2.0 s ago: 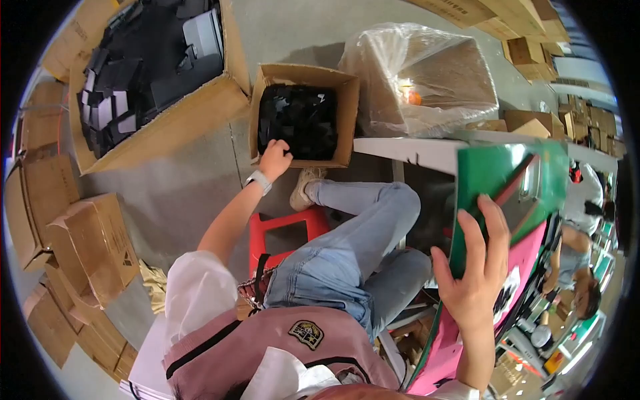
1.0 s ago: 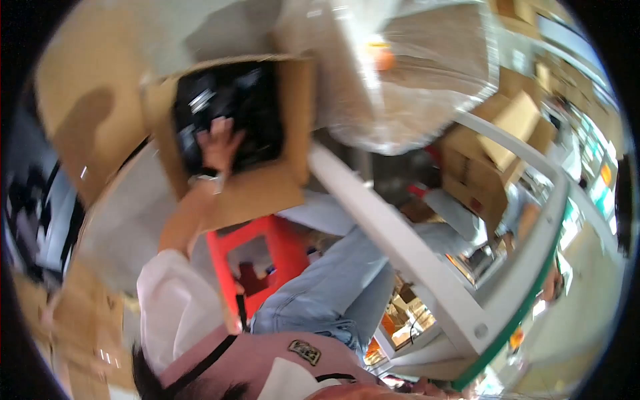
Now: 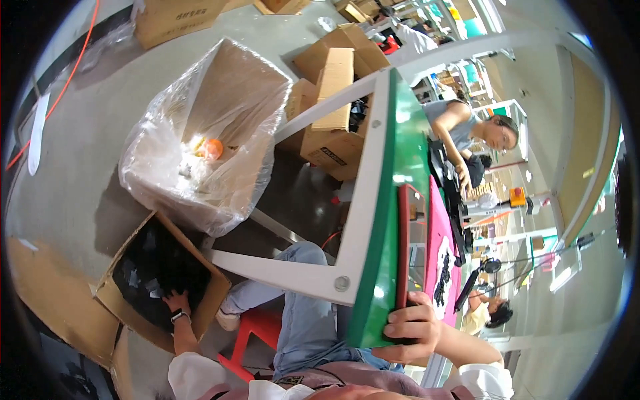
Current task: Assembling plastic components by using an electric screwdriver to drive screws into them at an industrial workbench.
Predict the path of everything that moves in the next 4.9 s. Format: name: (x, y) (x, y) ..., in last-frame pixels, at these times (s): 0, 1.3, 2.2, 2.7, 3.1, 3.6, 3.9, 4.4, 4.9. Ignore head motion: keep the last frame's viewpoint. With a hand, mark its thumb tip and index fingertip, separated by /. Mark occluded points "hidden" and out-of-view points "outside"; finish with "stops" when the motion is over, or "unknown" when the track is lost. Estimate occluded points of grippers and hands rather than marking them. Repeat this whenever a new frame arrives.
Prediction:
black hinged plastic stand: hidden (451, 230) (451, 230) (451, 230) (451, 230) (454, 233) (475, 238) (483, 255) (468, 223)
bunch of small black plastic plates: (170, 288) (55, 271) (452, 239) (463, 249) (471, 262) (466, 256) stops
left hand: (183, 297)/(184, 291) (60, 282)/(37, 277) (452, 246)/(463, 232) (475, 252)/(479, 243) (477, 264)/(470, 264) (470, 258)/(467, 255) (473, 260)/(471, 252) (487, 255)/(483, 243) (486, 211)/(479, 213)
right hand: (386, 344)/(378, 351) (426, 355)/(439, 355) (449, 259)/(452, 248) (469, 252)/(466, 247) (470, 276)/(477, 270) (450, 241)/(458, 226) (468, 246)/(485, 235) (475, 274)/(489, 252) (446, 253)/(450, 244)

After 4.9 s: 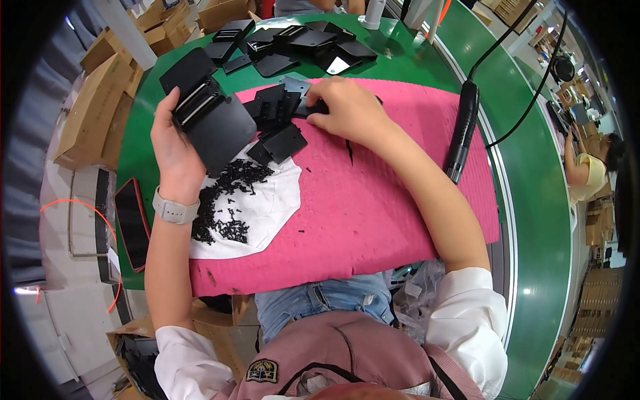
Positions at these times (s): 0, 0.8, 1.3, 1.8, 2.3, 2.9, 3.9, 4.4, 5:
black electric screwdriver: (462, 130) (462, 130) (462, 130) (462, 130) (460, 137) (466, 110) (445, 202) (461, 159) (421, 125)
black hinged plastic stand: (203, 108) (266, 132) (291, 152) (321, 199) (325, 203) (325, 203) (325, 203) (325, 203) (323, 198)
small black cover plate: (314, 106) (269, 122) (286, 146) (317, 196) (324, 202) (324, 202) (324, 202) (324, 202) (319, 196)
left hand: (174, 90)/(198, 82) (227, 87)/(262, 92) (245, 99)/(262, 116) (236, 189)/(232, 175) (226, 162)/(217, 161) (277, 161)/(275, 162) (308, 198)/(316, 190) (290, 190)/(300, 192) (340, 254)/(324, 207)
right hand: (317, 119)/(317, 100) (289, 139)/(283, 117) (309, 164)/(303, 142) (341, 213)/(335, 196) (454, 110)/(480, 106) (483, 105)/(442, 60) (544, 273)/(517, 163) (516, 172)/(443, 96) (322, 183)/(335, 125)

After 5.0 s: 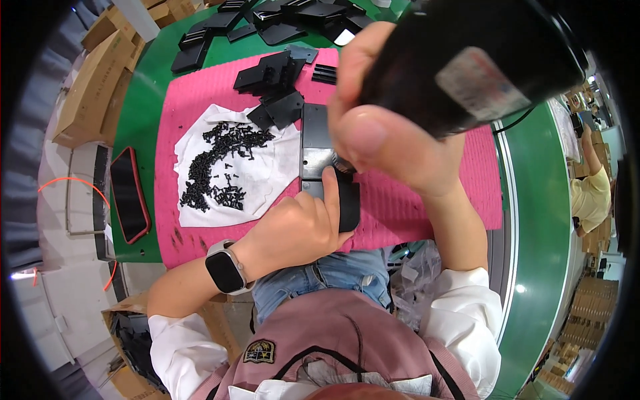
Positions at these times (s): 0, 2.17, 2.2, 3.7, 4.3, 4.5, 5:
black electric screwdriver: (440, 80) (463, 137) (465, 138) (387, 55) (291, 48) (287, 54) (440, 71)
left hand: (341, 226)/(327, 176) (313, 165)/(314, 160) (313, 167)/(314, 160) (323, 184)/(305, 128) (319, 179)/(307, 151) (318, 181)/(309, 152) (319, 179)/(314, 137)
right hand: (333, 126)/(347, 76) (562, 168)/(509, 85) (561, 169)/(507, 86) (402, 9)/(342, 5) (229, 89)/(252, 83) (228, 94)/(248, 87) (481, 19)/outside

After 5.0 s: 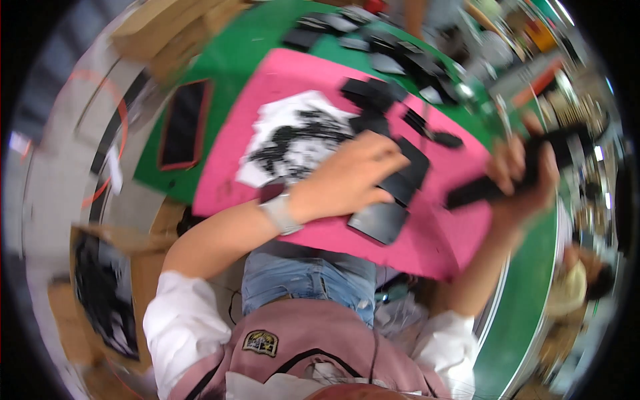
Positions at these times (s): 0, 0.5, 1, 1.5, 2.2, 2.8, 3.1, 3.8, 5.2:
black electric screwdriver: (520, 168) (503, 204) (504, 197) (504, 192) (501, 198) stops
black hinged plastic stand: (394, 190) (184, 182) (100, 291) hidden hidden hidden hidden hidden hidden
black hinged plastic stand: (405, 52) (405, 52) (405, 52) (405, 52) (405, 52) (405, 52) (405, 52) (405, 52) (426, 70)
bunch of small black plastic plates: (370, 102) (370, 102) (370, 102) (370, 102) (370, 102) (378, 113) (377, 116) (387, 107) (387, 104)
small black cover plate: (398, 186) (187, 182) hidden hidden hidden hidden hidden hidden hidden
left hand: (388, 199)/(402, 165) (203, 192)/(170, 172) (100, 296)/(93, 297) (98, 255)/(95, 251) (401, 280)/(426, 266) (406, 284)/(417, 278) (407, 281)/(418, 276) (393, 269)/(413, 264) (374, 81)/(374, 77)
right hand: (551, 149)/(525, 112) (508, 176)/(505, 177) (502, 171)/(499, 169) (510, 163)/(523, 158) (384, 121)/(393, 93) (388, 147)/(390, 114) (394, 148)/(392, 121) (388, 135)/(397, 117) (437, 80)/(435, 62)

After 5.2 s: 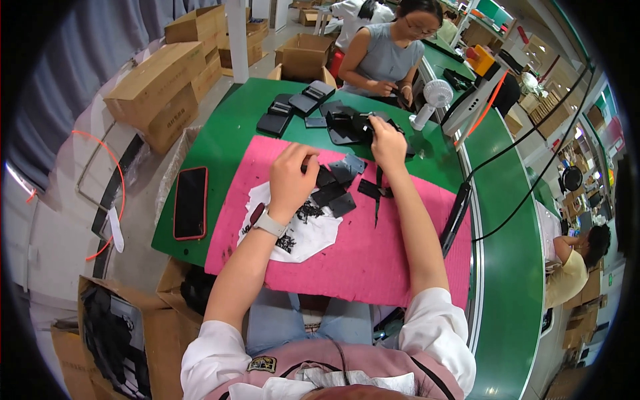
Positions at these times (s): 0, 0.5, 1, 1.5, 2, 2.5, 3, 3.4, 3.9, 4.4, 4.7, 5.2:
black electric screwdriver: (455, 218) (455, 218) (455, 218) (455, 218) (455, 218) (455, 218) (455, 218) (455, 218) (455, 218) (451, 215) (444, 213) (468, 200)
black hinged plastic stand: (368, 125) (329, 171) (340, 189) (356, 210) (357, 215) (359, 234) (359, 236) (361, 242) (361, 250) stops
small black cover plate: (369, 189) (369, 189) (375, 184) (362, 211) (358, 217) (367, 236) (367, 237) (367, 242) (367, 249) stops
left hand: (315, 158)/(315, 154) (330, 172)/(332, 167) (324, 171)/(335, 180) (352, 206)/(355, 205) (357, 218)/(359, 212) (364, 231)/(354, 210) (363, 229)/(348, 213) (367, 232)/(350, 221) (366, 239)/(353, 226) (285, 205)/(277, 196) (286, 198)/(282, 195) (367, 203)/(368, 211)
right hand: (377, 133)/(373, 117) (371, 194)/(383, 160) (379, 185)/(378, 175) (366, 205)/(360, 194) (367, 207)/(367, 190) (477, 396)/outside outside (505, 385)/(497, 385) outside (451, 205)/(468, 205) (440, 196)/(450, 199) (500, 190)/(474, 145)

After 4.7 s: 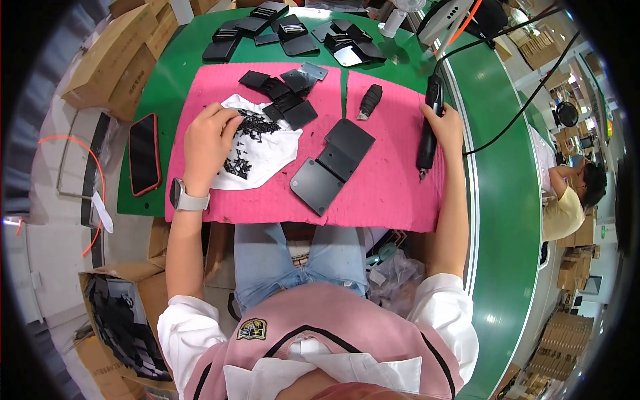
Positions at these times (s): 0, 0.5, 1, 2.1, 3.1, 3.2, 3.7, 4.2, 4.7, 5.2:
black electric screwdriver: (430, 125) (459, 87) (443, 111) (404, 107) (398, 95) (408, 100) (423, 109) (422, 108) (433, 128) (424, 145)
left hand: (239, 119)/(236, 118) (330, 108)/(333, 118) (330, 140)/(334, 144) (319, 151)/(313, 150) (320, 145)/(315, 143) (318, 134)/(318, 131) (326, 139)/(332, 133) (342, 170)/(347, 135) (342, 186)/(345, 153) (338, 186)/(342, 155)
right hand: (423, 104)/(436, 110) (496, 80)/(454, 26) (506, 138)/(473, 93) (387, 114)/(378, 91) (430, 110)/(394, 83) (465, 113)/(422, 81) (481, 111)/(450, 81) (474, 99)/(440, 78) (443, 173)/(418, 123) (392, 193)/(384, 152)

